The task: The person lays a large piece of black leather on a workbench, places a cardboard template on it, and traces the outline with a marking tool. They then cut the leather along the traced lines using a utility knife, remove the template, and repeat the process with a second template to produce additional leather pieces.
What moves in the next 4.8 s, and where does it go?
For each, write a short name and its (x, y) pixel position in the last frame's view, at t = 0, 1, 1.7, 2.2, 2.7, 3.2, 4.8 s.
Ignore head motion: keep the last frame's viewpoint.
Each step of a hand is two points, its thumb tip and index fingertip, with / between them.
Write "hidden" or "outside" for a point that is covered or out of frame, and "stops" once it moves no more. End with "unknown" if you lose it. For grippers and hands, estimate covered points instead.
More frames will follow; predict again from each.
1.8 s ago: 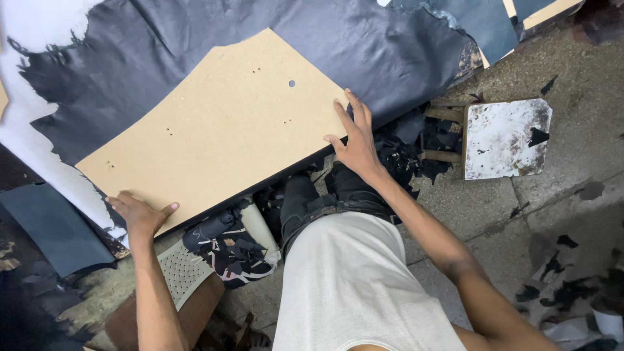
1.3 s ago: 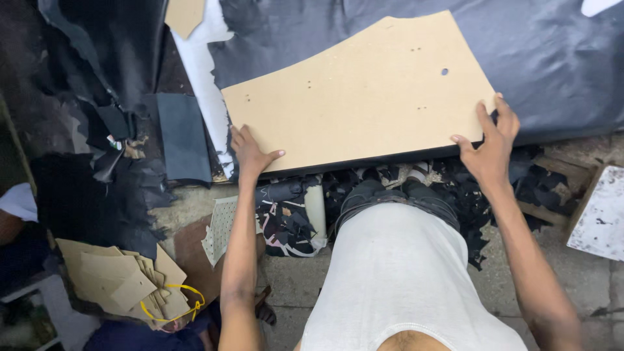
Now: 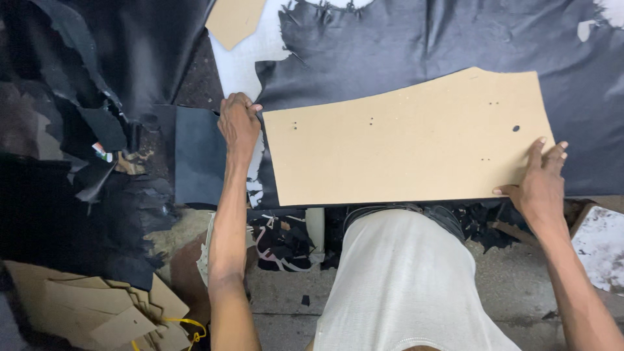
large tan cardboard template: (409, 144) (430, 195) (430, 195) (430, 195) (430, 195) (386, 176) (385, 155)
large black leather hide: (419, 54) (432, 105) (515, 96) (497, 93) (502, 99) (458, 97) (306, 164)
left hand: (256, 105)/(247, 109) (311, 97)/(287, 72) (360, 73)/(348, 78) (359, 66)/(345, 72) (375, 71)/(367, 63) (295, 230)/(283, 217) (258, 164)/(247, 162)
right hand: (494, 191)/(544, 140) (467, 87)/(504, 57) (543, 77)/(563, 77) (541, 70)/(561, 68) (565, 74)/(578, 53) outside (449, 182)/(494, 138)

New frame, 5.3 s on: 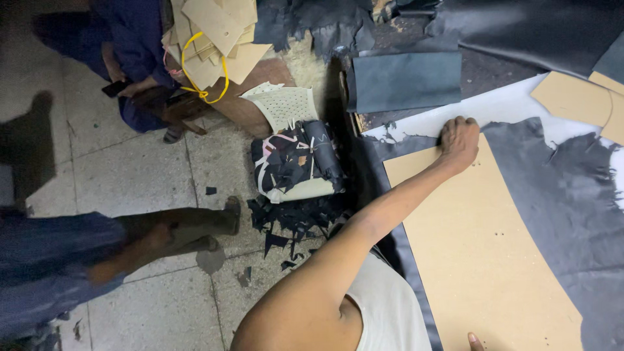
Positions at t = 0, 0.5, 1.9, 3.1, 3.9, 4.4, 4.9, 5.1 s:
large tan cardboard template: (483, 258) (477, 258) (462, 272) outside (512, 343) (461, 286) (443, 286) (464, 323)
left hand: (470, 143)/(468, 125) (464, 130)/(466, 125) (400, 196)/(410, 180) (459, 334)/(470, 334) (438, 256)/(445, 256) (424, 194)/(435, 176) (432, 178)/(437, 172) (445, 232)/(449, 232)

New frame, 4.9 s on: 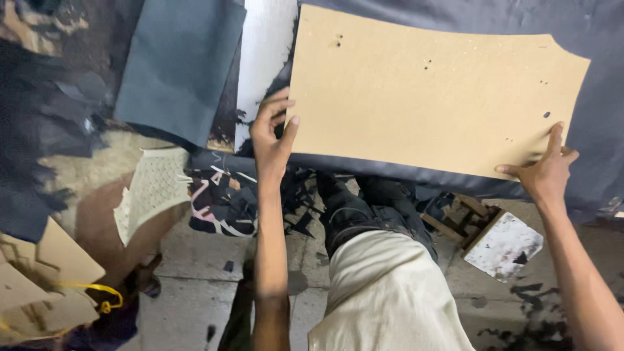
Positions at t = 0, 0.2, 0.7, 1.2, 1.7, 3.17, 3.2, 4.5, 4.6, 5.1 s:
large tan cardboard template: (434, 102) (488, 102) (434, 89) (444, 92) (440, 86) (388, 83) (387, 82) (415, 74) (414, 85) (396, 98)
left hand: (301, 116)/(296, 102) (378, 198)/(381, 200) (286, 122)/(290, 98) (365, 107)/(335, 30) (349, 106)/(314, 17) (321, 107)/(285, 16) (320, 107)/(283, 16) (324, 87)/(281, 26) (331, 93)/(287, 31) (302, 97)/(292, 39)
right hand: (498, 171)/(566, 128) (499, 167)/(562, 130) (493, 165)/(553, 130) (491, 161)/(552, 133) (521, 161)/(543, 151) (534, 177)/(566, 173) (541, 179)/(571, 176) unknown

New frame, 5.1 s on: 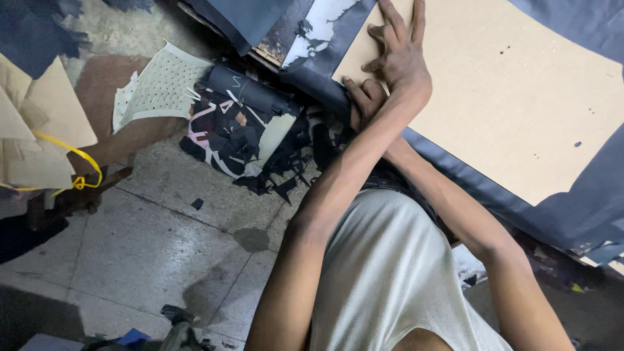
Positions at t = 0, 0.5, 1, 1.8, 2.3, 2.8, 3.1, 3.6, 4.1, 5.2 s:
large tan cardboard template: (497, 93) (488, 87) (483, 79) (464, 101) (528, 123) (492, 115) (491, 106) (456, 104) (456, 99) (529, 137)
teal utility knife: hidden hidden (495, 150) outside outside (397, 42) (384, 35) outside outside outside
left hand: (391, 66)/outside (392, 62)/(429, 1) (424, 75)/outside (407, 76)/(418, 2) (455, 83)/(440, 50) (442, 88)/(424, 63) (449, 82)/(429, 57) (427, 95)/(416, 64) (427, 101)/(418, 65) (545, 215)/(608, 171)
right hand: (355, 105)/(346, 80) (343, 95)/(335, 69) (438, 157)/(438, 128) (555, 232)/(558, 209) outside (390, 87)/(364, 89) (382, 84)/(357, 87) (417, 47)/(402, 46) outside outside

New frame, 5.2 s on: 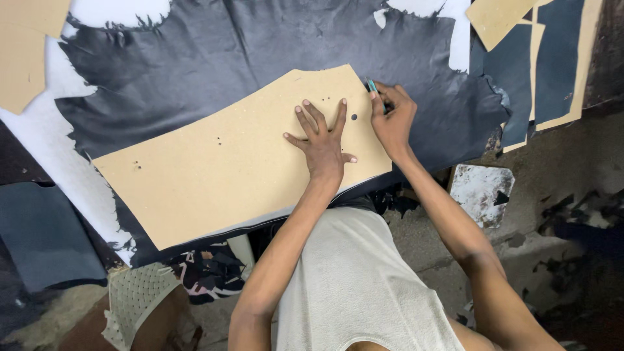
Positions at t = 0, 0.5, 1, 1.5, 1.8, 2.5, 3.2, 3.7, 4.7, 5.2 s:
large tan cardboard template: (249, 161) (257, 158) (259, 158) (262, 154) (264, 157) (276, 166) (275, 179) (284, 168) (281, 158) (281, 158)
teal utility knife: (373, 90) (355, 68) (351, 67) (359, 78) (403, 135) (406, 172) (400, 181) (442, 160) (451, 69) (469, 108)
left hand: (358, 159)/(343, 98) (360, 161)/(344, 101) (358, 160)/(341, 102) (359, 161)/(343, 102) (359, 162)/(343, 103) (368, 167)/(402, 141) (369, 177)/(403, 148) (377, 166)/(411, 138) (440, 112)/(448, 66) (459, 103)/(470, 62)
right hand: (374, 92)/(374, 80) (361, 76)/(359, 60) (354, 73)/(355, 59) (364, 95)/(364, 77) (408, 145)/(406, 130) (407, 159)/(407, 155) (400, 191)/(403, 178) (449, 169)/(446, 158) (457, 74)/(456, 94) unknown

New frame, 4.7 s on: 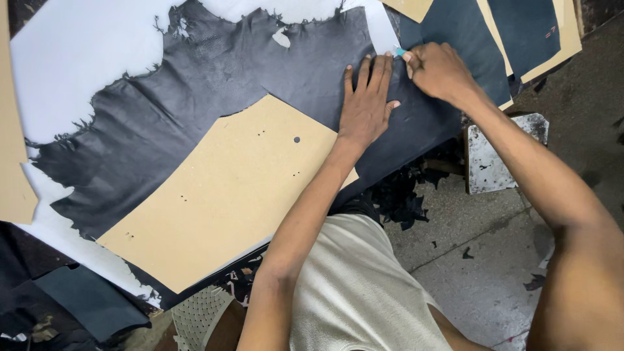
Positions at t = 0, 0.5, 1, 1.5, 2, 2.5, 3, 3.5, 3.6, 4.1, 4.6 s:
large tan cardboard template: (229, 193) (229, 193) (229, 193) (229, 193) (217, 218) (222, 198) (215, 195) (223, 186) (224, 186) (221, 195) (222, 199)
teal utility knife: (403, 54) (432, 94) (462, 135) (375, 167) (345, 150) (349, 154) (348, 146) (352, 143) (352, 146) (292, 208) (293, 203)
left hand: (399, 106)/(389, 58) (424, 87)/(419, 42) (452, 69)/(453, 29) (238, 185)/(235, 174) (201, 286)/(171, 287) (202, 264)/(172, 264) (206, 262)/(180, 262) (211, 259)/(184, 260) (210, 259)/(184, 260) (217, 227)/(160, 224) (219, 228)/(158, 222)

